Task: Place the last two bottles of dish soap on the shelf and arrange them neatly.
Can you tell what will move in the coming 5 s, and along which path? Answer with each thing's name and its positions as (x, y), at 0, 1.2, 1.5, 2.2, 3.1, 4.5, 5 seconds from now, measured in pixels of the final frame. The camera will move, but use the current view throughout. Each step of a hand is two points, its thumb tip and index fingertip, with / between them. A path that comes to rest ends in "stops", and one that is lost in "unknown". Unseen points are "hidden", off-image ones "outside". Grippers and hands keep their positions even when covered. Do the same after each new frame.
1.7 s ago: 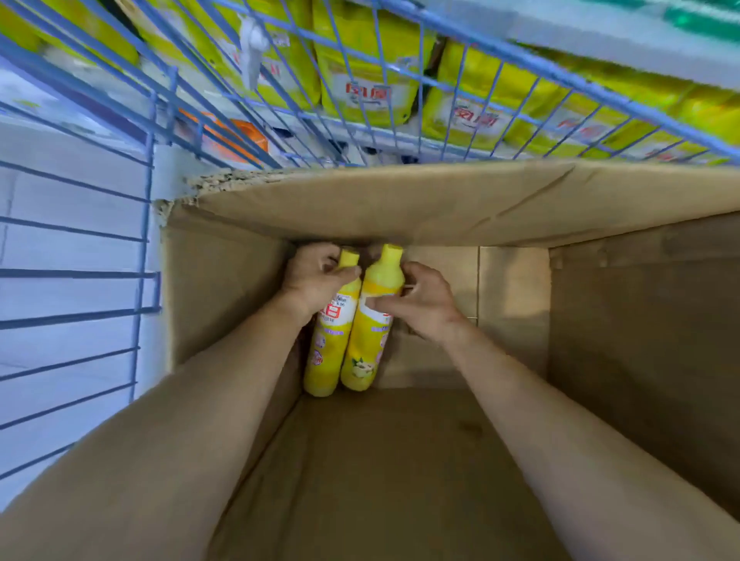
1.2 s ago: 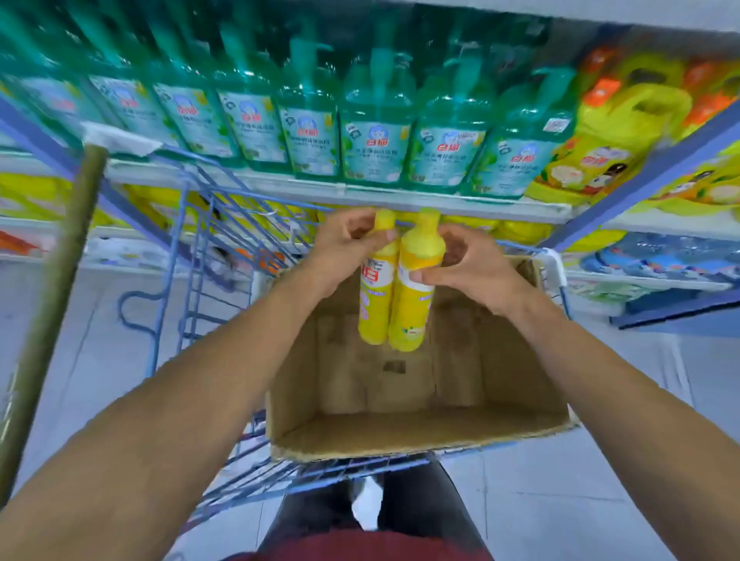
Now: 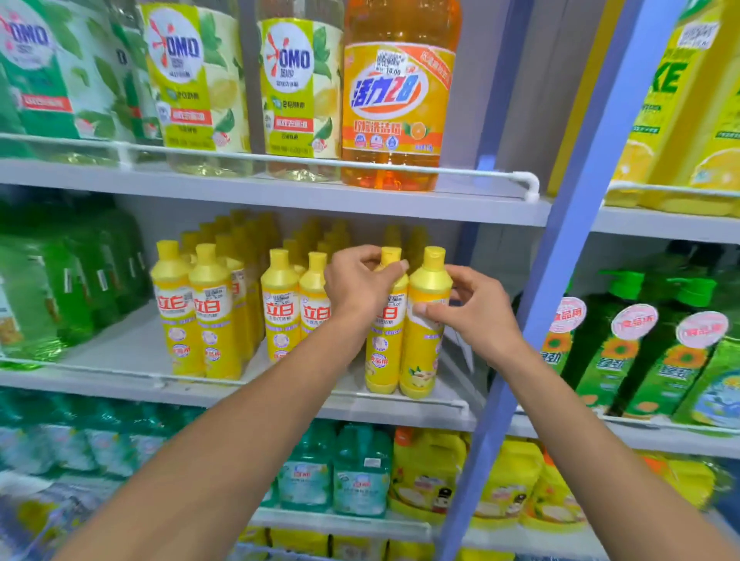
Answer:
left hand: (409, 261)/(390, 259) (406, 360)/(380, 338) (393, 368)/(376, 344) (396, 351)/(377, 334) (397, 347)/(377, 330) (213, 452)/(207, 405) (269, 281)/(259, 251)
right hand: (416, 311)/(431, 274) (404, 338)/(433, 324) (404, 368)/(430, 340) (402, 356)/(425, 340) (405, 350)/(426, 337) (258, 459)/(300, 394) (291, 285)/(320, 252)

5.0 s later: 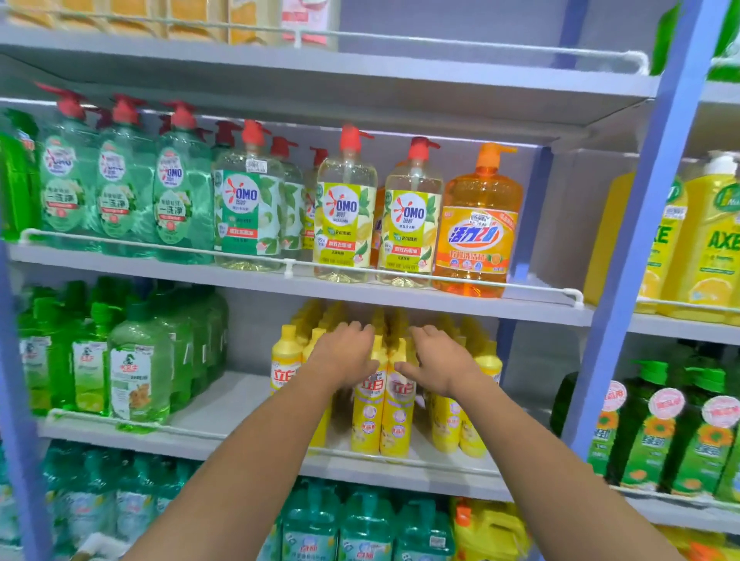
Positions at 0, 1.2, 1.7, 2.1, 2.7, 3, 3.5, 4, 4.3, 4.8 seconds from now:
left hand: (378, 359)/(367, 335) (379, 362)/(376, 334) (381, 366)/(377, 332) (369, 401)/(362, 361) (251, 440)/(245, 408) (258, 383)/(246, 366) (300, 345)/(292, 333) (299, 354)/(295, 336) (302, 353)/(297, 332) (303, 352)/(298, 330)
right hand: (396, 363)/(412, 337) (395, 364)/(405, 333) (395, 363)/(403, 332) (382, 385)/(400, 345) (279, 442)/(318, 409) (290, 383)/(321, 361) (306, 356)/(323, 329) stops

